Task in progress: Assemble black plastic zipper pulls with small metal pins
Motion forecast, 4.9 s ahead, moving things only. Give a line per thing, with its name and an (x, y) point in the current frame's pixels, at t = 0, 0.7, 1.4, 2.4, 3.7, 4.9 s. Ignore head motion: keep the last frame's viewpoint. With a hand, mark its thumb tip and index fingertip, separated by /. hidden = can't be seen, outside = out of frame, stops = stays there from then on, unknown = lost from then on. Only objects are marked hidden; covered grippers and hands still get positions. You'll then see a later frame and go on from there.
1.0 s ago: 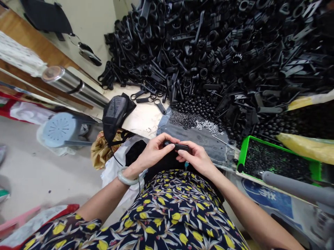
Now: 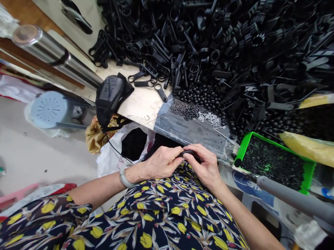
black ring-ended zipper pull: (187, 153) (185, 168) (181, 147) (185, 137) (190, 130) (192, 133)
left hand: (182, 158)/(182, 161) (187, 175)/(189, 172) (181, 150)/(185, 148) (183, 130)/(187, 130) (193, 132)/(194, 130) (194, 134)/(194, 133)
right hand: (186, 154)/(183, 150) (183, 170)/(178, 167) (185, 147)/(182, 137) (196, 131)/(191, 131) (206, 104)/(207, 105) (194, 134)/(194, 134)

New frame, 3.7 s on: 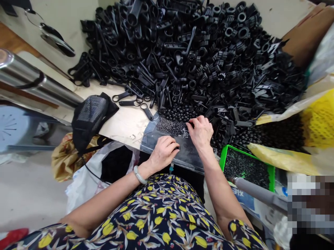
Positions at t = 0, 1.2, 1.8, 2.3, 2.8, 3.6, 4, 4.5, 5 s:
black ring-ended zipper pull: (176, 147) (178, 150) (177, 150) (178, 150) (180, 153) (180, 151) hidden hidden hidden
gray electric screwdriver: (267, 198) (267, 198) (267, 198) (267, 198) (267, 198) (267, 198) (267, 198) (267, 198) (286, 217)
left hand: (178, 149)/(179, 148) (179, 151)/(179, 149) (177, 151)/(180, 149) (180, 153)/(181, 148) (185, 155)/(185, 150) stops
right hand: (188, 122)/(190, 123) (179, 151)/(179, 151) (179, 150)/(181, 152) (183, 140)/(180, 138) (193, 141)/(190, 141) (188, 140)/(188, 142) (186, 153)/(186, 155) (190, 168)/(189, 164) (248, 184)/(265, 176)

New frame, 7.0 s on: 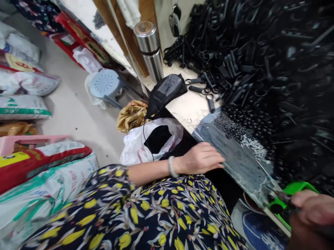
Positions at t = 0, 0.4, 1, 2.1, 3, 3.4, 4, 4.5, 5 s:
black ring-ended zipper pull: (211, 103) (211, 103) (207, 100) (224, 152) (227, 157) (226, 158) (223, 158) (220, 141) (215, 142)
small round black plastic insert: hidden hidden hidden (242, 156) (235, 155) (230, 156) (229, 156) hidden hidden
left hand: (220, 166)/(221, 163) (167, 140)/(168, 136) (213, 107)/(204, 104) (235, 159)/(230, 148) (229, 163)/(235, 156) (225, 163)/(232, 157) (231, 164)/(234, 159) (221, 146)/(226, 138) (217, 146)/(221, 138)

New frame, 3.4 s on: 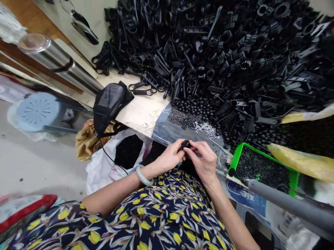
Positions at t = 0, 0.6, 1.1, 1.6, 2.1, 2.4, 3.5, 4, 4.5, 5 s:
black ring-ended zipper pull: (184, 148) (181, 150) (174, 135) (172, 136) (170, 137) (168, 135) (169, 135) (173, 137) (175, 137) (176, 136)
left hand: (184, 153)/(190, 145) (186, 153)/(190, 146) (176, 140)/(179, 130) (175, 139)/(176, 131) (178, 142)/(174, 135) (174, 139)/(172, 136) (180, 136)/(177, 138) (185, 139)/(179, 141) (188, 140)/(183, 141) (189, 140)/(186, 137)
right hand: (187, 149)/(188, 142) (186, 152)/(186, 144) (193, 134)/(189, 132) (187, 127)/(187, 129) (186, 135)/(185, 137) (186, 135)/(185, 135) (198, 143)/(195, 141) (191, 141)/(188, 141) (190, 141)/(186, 141) (193, 141)/(190, 141)

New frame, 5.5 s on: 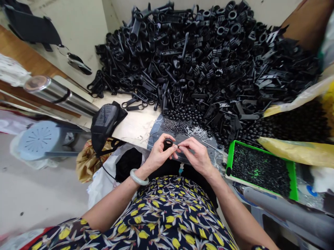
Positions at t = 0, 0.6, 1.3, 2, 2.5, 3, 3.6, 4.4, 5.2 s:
black ring-ended zipper pull: (168, 145) (169, 145) (171, 146) (169, 148) (169, 147) (170, 148) (172, 151) (174, 152) (176, 151)
left hand: (178, 146)/(173, 141) (181, 146)/(178, 139) (181, 146)/(174, 134) (183, 148)/(178, 137) (183, 148)/(177, 136) (182, 150)/(178, 138) (177, 154)/(177, 140) (182, 153)/(181, 148) (181, 159)/(181, 153)
right hand: (182, 148)/(178, 148) (182, 147)/(181, 146) (183, 150)/(180, 147) (185, 152)/(181, 148) (185, 152)/(182, 149) (183, 154)/(181, 152) (187, 150)/(186, 149) (187, 153)/(186, 152) (181, 155)/(178, 153)

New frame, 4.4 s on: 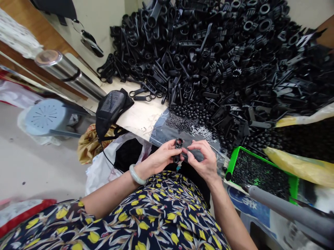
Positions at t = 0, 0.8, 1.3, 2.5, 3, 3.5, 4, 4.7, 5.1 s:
black ring-ended zipper pull: (177, 149) (179, 148) (178, 148) (178, 146) (175, 148) (176, 149) (175, 140) (179, 140) (181, 141)
flat black plastic cover strip: hidden hidden hidden hidden hidden hidden (226, 106) (182, 145) (184, 146)
left hand: (186, 151)/(185, 146) (182, 157)/(183, 150) (179, 156)/(182, 150) (178, 154)/(180, 149) (178, 157)/(179, 149) (181, 154)/(181, 149) (182, 140)/(181, 141) (182, 146)/(183, 141) (184, 142)/(185, 142)
right hand: (190, 151)/(189, 151) (183, 152)/(180, 150) (183, 152)/(179, 150) (183, 147)/(183, 152) (182, 154)/(179, 148) (194, 145)/(188, 139) (228, 106)/(229, 104) (187, 156)/(184, 153) (186, 156)/(184, 154)

